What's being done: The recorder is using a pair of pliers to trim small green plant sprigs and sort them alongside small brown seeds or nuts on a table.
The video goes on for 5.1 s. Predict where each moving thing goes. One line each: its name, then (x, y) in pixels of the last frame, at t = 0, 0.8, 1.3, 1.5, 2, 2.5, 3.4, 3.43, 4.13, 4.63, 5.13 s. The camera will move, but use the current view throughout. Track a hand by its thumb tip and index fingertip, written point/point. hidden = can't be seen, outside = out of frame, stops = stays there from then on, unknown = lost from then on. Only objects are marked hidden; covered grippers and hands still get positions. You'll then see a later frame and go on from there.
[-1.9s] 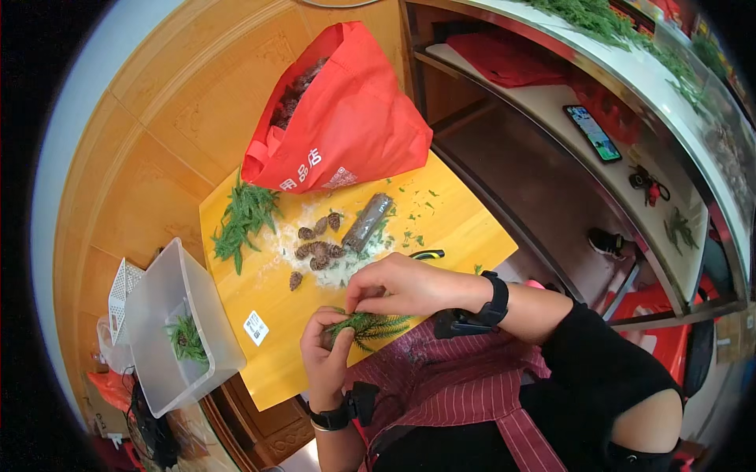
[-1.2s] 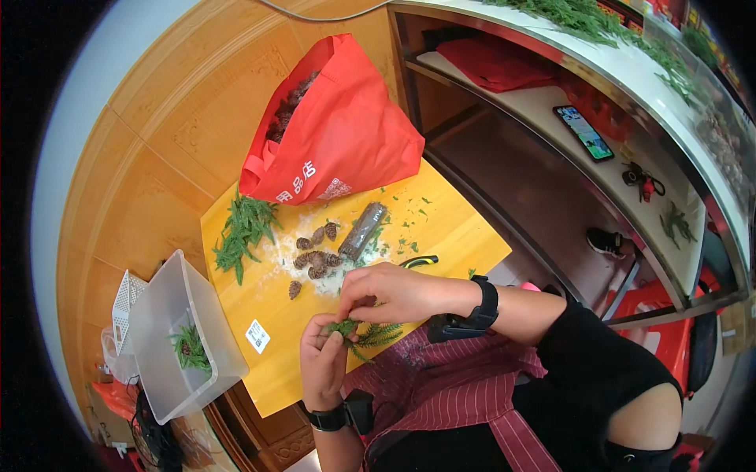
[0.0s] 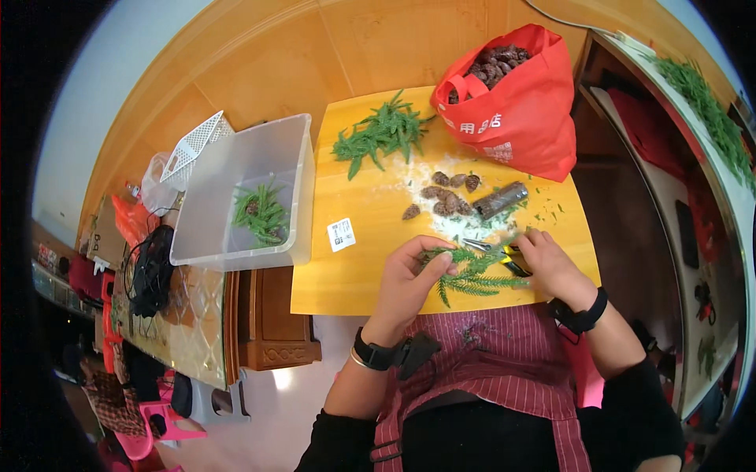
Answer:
green pine sprig ring: (470, 271) (462, 257) (471, 258) (475, 255) (469, 254) (457, 265) (466, 252) (464, 253) (475, 271) (473, 266) (449, 258)
yellow and black pliers: (501, 253) (506, 285) (487, 265) (489, 266) (483, 260) (478, 254) (543, 251) (541, 252) (559, 249) stops
left hand: (447, 257)/(450, 249) (437, 255)/(435, 246) (452, 266)/(446, 257) (453, 266)/(447, 257) (452, 265)/(448, 256) (446, 254)/(443, 251) (438, 252)/(435, 229) (437, 251)/(432, 229) (460, 260)/(444, 226) (461, 264)/(459, 245) (423, 244)/(413, 222)
right hand: (520, 277)/(516, 244) (510, 326)/(508, 317) (497, 302)/(505, 283) (493, 304)/(504, 284) (489, 292)/(503, 276) (485, 284)/(500, 277) (554, 255)/(562, 245) (547, 257)/(555, 246) (493, 254)/(476, 235) (489, 268)/(482, 238) (497, 205)/(494, 202)

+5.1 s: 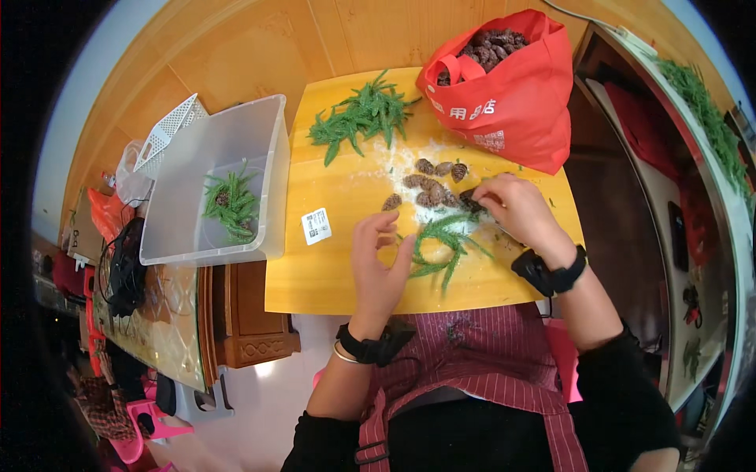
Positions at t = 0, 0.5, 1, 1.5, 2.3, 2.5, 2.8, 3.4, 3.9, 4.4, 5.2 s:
small brown pine cone: (392, 203) (392, 203) (392, 203) (390, 204) (456, 242) (453, 254) (455, 251) (467, 265) (469, 274) (468, 286) (480, 282)
thin brown wire: hidden hidden hidden (475, 233) (509, 233) (489, 251) (477, 257) (482, 257) (484, 258) (485, 267) (483, 276)
left hand: (407, 239)/(396, 215) (398, 233)/(390, 219) (385, 235)/(372, 216) (391, 214)/(389, 191) (458, 259)/(448, 222) (463, 273)/(448, 232) (457, 271)/(444, 232) (450, 269)/(451, 248) (440, 265)/(457, 251) (453, 272)/(470, 268) (477, 291)/(491, 270)
right hand: (488, 199)/(484, 194) (461, 201)/(460, 196) (412, 198)/(420, 186) (493, 228)/(490, 223) (532, 222)/(544, 218) (494, 250)/(513, 242) (485, 259)/(503, 251) (491, 258)/(509, 254) (493, 258)/(495, 250) (491, 271)/(501, 266) (489, 250)/(481, 250)

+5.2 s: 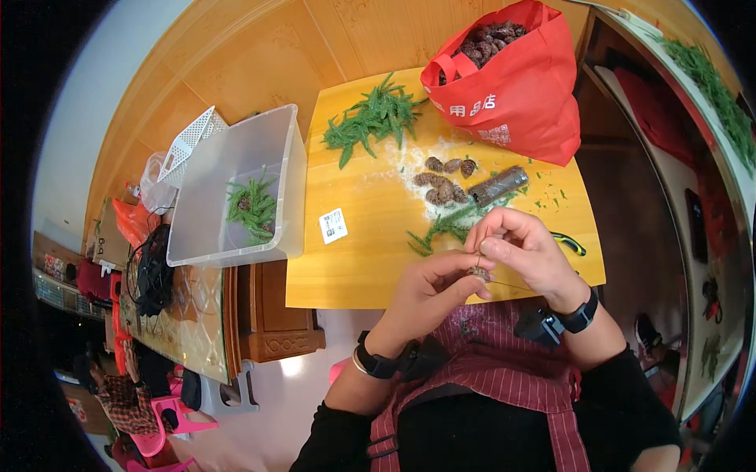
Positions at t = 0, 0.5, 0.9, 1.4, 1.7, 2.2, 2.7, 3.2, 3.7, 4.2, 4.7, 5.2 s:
yellow and black pliers: (565, 243) (565, 243) (565, 243) (565, 243) (565, 243) (565, 243) (536, 236) (564, 237) (538, 265) (537, 270) (531, 272) (529, 270)
small brown pine cone: (478, 275) (472, 271) (474, 274) (470, 273) (472, 273) (464, 269) (465, 266) (448, 261) (453, 265) (455, 264) (446, 259) (439, 267)
thin brown wire: (482, 269) (477, 263) (479, 257) (481, 260) (484, 258) (477, 254) (472, 250) (454, 243) (459, 245) (465, 243) (461, 240) (455, 242)
left hand: (477, 284)/(491, 263) (468, 273)/(484, 258) (475, 283)/(484, 259) (477, 285)/(478, 257) (478, 287)/(477, 258) (473, 278)/(471, 248) (455, 269)/(464, 249) (434, 263)/(444, 243) (438, 266)/(450, 245) (445, 267)/(451, 247) (440, 269)/(446, 248) (441, 265)/(437, 247)
right hand: (486, 244)/(478, 244) (488, 274)/(473, 245) (484, 270)/(480, 256) (482, 266)/(484, 260) (485, 265)/(489, 257) (481, 258)/(486, 253) (537, 257)/(546, 222) (581, 258)/(588, 257) (549, 298)/(562, 287) (544, 299)/(559, 290) stops

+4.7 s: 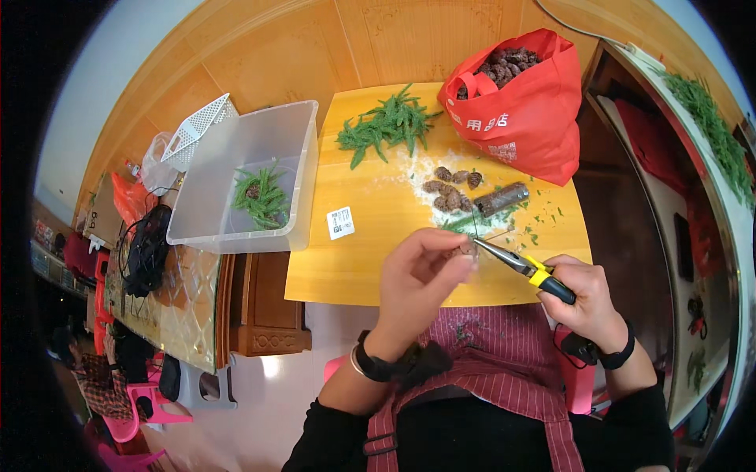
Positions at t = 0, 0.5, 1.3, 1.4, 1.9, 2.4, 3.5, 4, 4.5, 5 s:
green pine sprig ring: (465, 224) (465, 224) (465, 224) (465, 224) (465, 240) (451, 244) (473, 241) (473, 239) (473, 233) (479, 273)
yellow and black pliers: (534, 273) (532, 271) (556, 237) (547, 240) (543, 234) stops
small brown pine cone: (463, 251) (457, 258) (429, 224) (441, 232) (484, 244) (482, 257) (494, 255) (496, 250) (492, 259) (504, 265)
thin brown wire: (475, 237) (470, 239) (418, 201) (434, 211) (495, 230) (482, 236) (507, 237) (509, 231) (496, 237) hidden
left hand: (457, 260)/(463, 242) (458, 257)/(456, 239) (433, 231)/(419, 211) (449, 241)/(430, 219) (469, 261)/(463, 240) (436, 258)/(426, 242) (475, 272)/(464, 231) (463, 258)/(456, 246) (466, 270)/(468, 250) (474, 284)/(479, 244)
right hand: (543, 295)/(560, 295) (541, 294)/(557, 292) (563, 254)/(573, 254) (555, 264)/(565, 260) (485, 244)/(471, 230) (479, 260)/(473, 255) (505, 246)/(483, 237) (512, 239)/(487, 233) (493, 260)/(479, 255) (503, 259)/(490, 269)

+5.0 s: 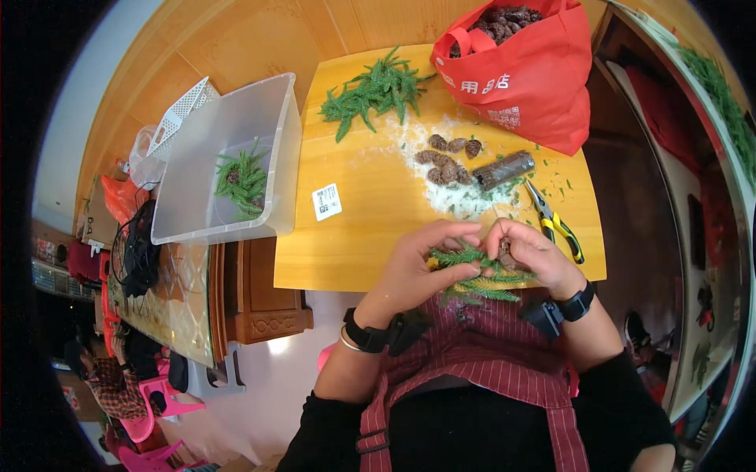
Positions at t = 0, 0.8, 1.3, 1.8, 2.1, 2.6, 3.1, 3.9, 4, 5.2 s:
green pine sprig ring: (475, 269) (457, 231) (460, 227) (462, 222) (459, 226) (465, 232) (463, 248) (465, 285) (465, 286) (475, 295)
small brown pine cone: (506, 251) (472, 285) (486, 248) (476, 254) (477, 246) (481, 241) (477, 256) (488, 283) (488, 286) hidden
thin brown wire: hidden hidden (478, 226) hidden hidden hidden hidden hidden hidden (489, 257)
left hand: (471, 272)/(477, 227) (447, 234)/(443, 217) (454, 236)/(446, 223) (445, 230)/(440, 219) (449, 237)/(443, 224) (461, 250)/(456, 231) (475, 272)/(460, 246) (487, 302)/(466, 276) (488, 303)/(467, 277) (478, 299)/(472, 273)
right hand: (504, 245)/(489, 255) (468, 291)/(469, 276) (481, 257)/(477, 232) (474, 268)/(468, 238) (474, 258)/(479, 235) (478, 251)/(491, 219) (488, 263)/(493, 223) (519, 282)/(503, 242) (518, 285)/(503, 253) (491, 294)/(494, 263)

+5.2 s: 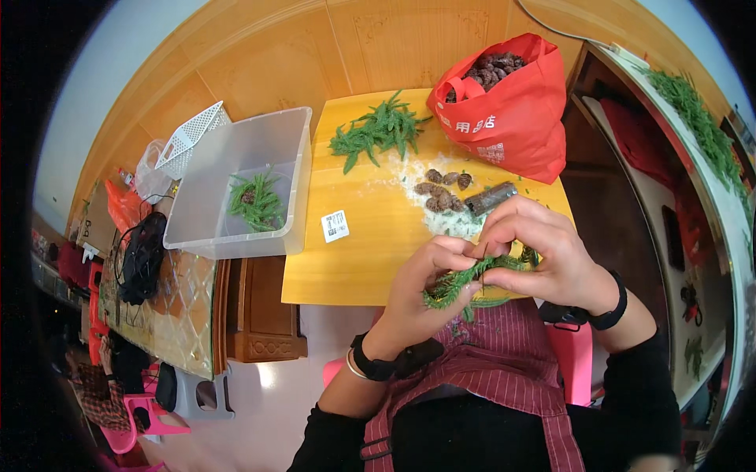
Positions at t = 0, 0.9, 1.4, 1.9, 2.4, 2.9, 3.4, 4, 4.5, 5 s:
green pine sprig ring: (475, 278) (480, 279) (479, 288) (481, 294) (473, 277) (470, 289) (471, 289) (466, 277) (464, 268) (476, 287)
small brown pine cone: hidden (482, 279) hidden hidden hidden (495, 289) hidden hidden hidden hidden
left hand: (476, 290)/(471, 265) (467, 278)/(465, 258) (470, 286)/(475, 267) (476, 293)/(481, 276) (472, 279)/(472, 267) (477, 283)/(472, 267) (478, 283)/(474, 266) (470, 278)/(466, 266) (460, 269)/(457, 257) (477, 284)/(474, 270)
right hand: (487, 279)/(488, 252) (494, 276)/(481, 238) (491, 282)/(494, 258) (499, 284)/(504, 268) (493, 272)/(504, 268) (502, 276)/(499, 271) (501, 277)/(500, 270) (489, 269)/(497, 263) (490, 276)/(496, 254) (504, 275)/(486, 260)

